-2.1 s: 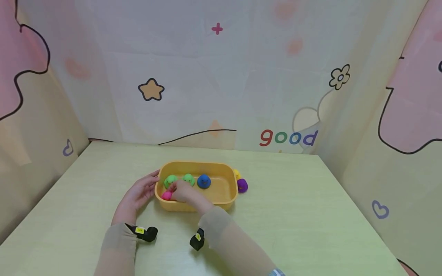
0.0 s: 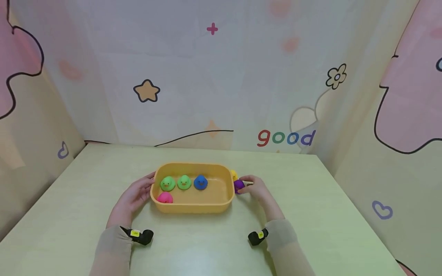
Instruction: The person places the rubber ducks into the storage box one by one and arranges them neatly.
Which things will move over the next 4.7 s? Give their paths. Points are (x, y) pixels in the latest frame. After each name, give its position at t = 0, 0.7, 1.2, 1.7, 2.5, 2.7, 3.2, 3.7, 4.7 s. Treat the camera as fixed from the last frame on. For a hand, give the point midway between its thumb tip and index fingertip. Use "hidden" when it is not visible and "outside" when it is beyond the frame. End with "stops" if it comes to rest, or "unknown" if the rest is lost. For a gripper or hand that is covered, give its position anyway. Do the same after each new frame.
purple rubber duck: (239, 186) (239, 184) (244, 178) (244, 176) (227, 168) (217, 167) (195, 178) (186, 188) (180, 197)
right hand: (240, 182) (239, 182) (244, 175) (244, 174) (228, 166) (219, 166) (198, 175) (189, 186) (187, 195)

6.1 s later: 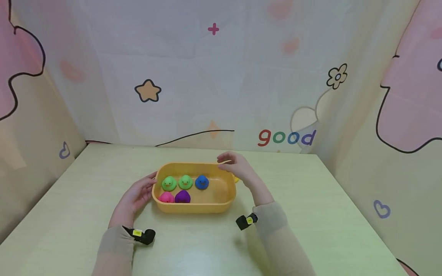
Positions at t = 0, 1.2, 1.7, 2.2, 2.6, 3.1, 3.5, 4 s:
yellow rubber duck: (236, 179) (235, 176) (235, 174) (240, 171) (243, 170) (233, 165) (217, 172) (204, 186)
right hand: (221, 161) (237, 174) (235, 173) (241, 169) (244, 168) (235, 163) (220, 169) (208, 184)

